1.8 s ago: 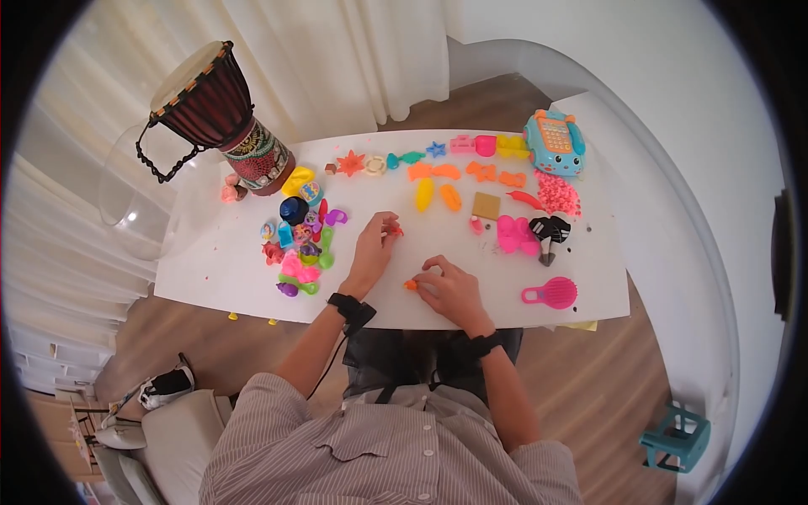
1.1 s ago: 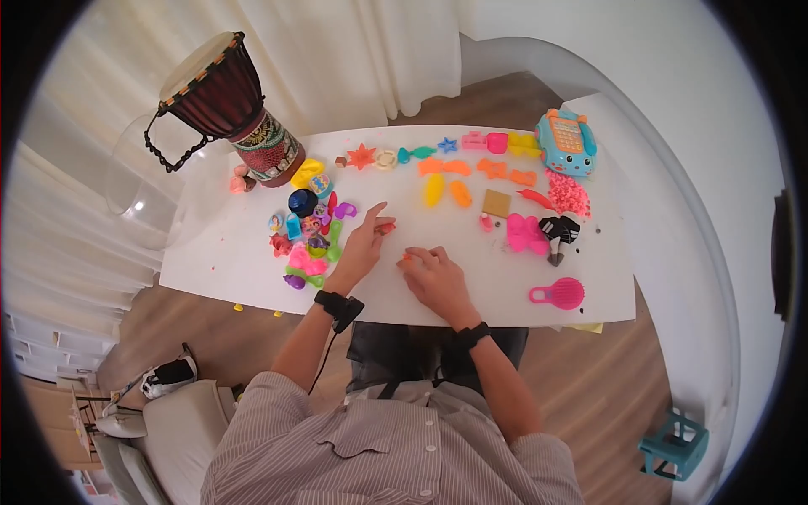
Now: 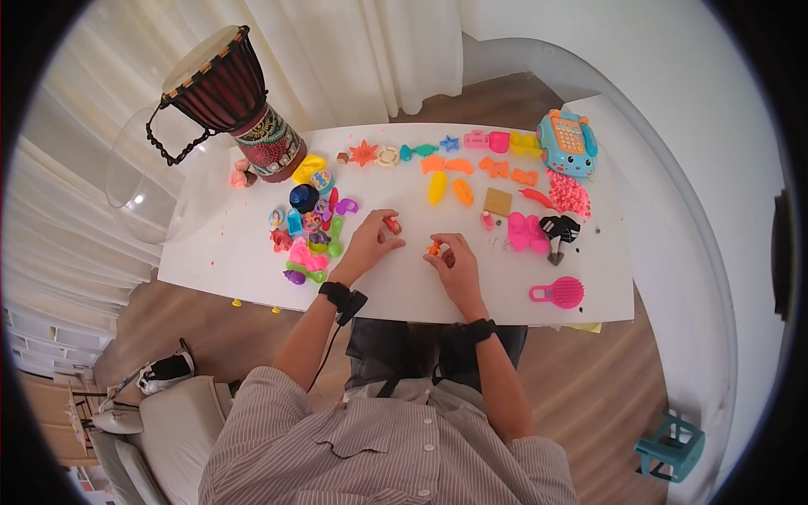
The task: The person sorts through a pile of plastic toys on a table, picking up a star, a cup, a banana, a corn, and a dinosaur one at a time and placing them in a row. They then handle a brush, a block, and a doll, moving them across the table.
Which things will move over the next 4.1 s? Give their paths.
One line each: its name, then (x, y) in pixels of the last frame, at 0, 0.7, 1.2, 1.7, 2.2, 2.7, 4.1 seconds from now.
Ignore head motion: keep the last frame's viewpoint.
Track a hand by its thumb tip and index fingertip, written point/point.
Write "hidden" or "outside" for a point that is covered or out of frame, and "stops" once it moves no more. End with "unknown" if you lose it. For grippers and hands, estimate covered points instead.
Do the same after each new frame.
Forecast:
small orange toy figure: (436, 249) (436, 244) (450, 244) (475, 243) (475, 239) (474, 238) (460, 229)
right hand: (427, 257)/(434, 238) (434, 254)/(436, 237) (448, 250)/(450, 233) (473, 245)/(481, 230) (470, 246)/(483, 228) (473, 243)/(478, 233) (466, 239)/(470, 223)

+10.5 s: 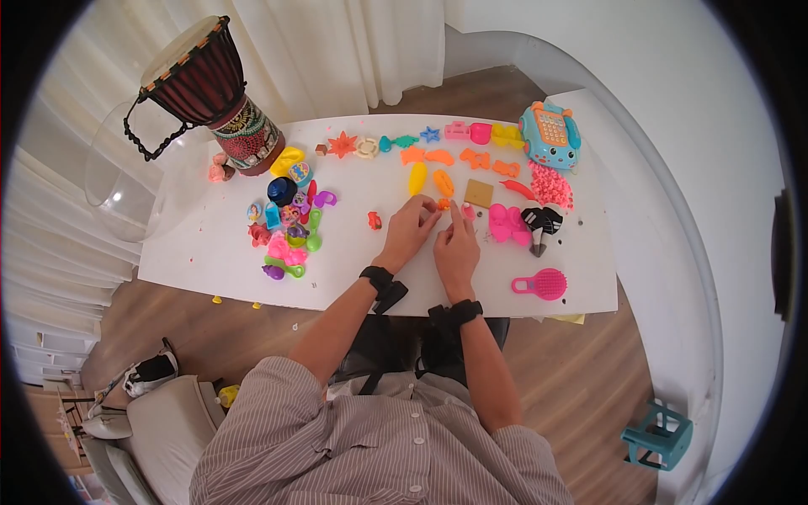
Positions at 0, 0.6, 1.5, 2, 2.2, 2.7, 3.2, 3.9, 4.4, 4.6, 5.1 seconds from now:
right hand: (447, 230)/(452, 204) (446, 232)/(453, 204) (448, 233)/(448, 213) (448, 233)/(446, 216) (448, 233)/(445, 218) (454, 233)/(450, 219) (452, 233)/(450, 227) (451, 233)/(447, 227) (457, 231)/(455, 213) (455, 232)/(453, 211) (452, 233)/(449, 219)

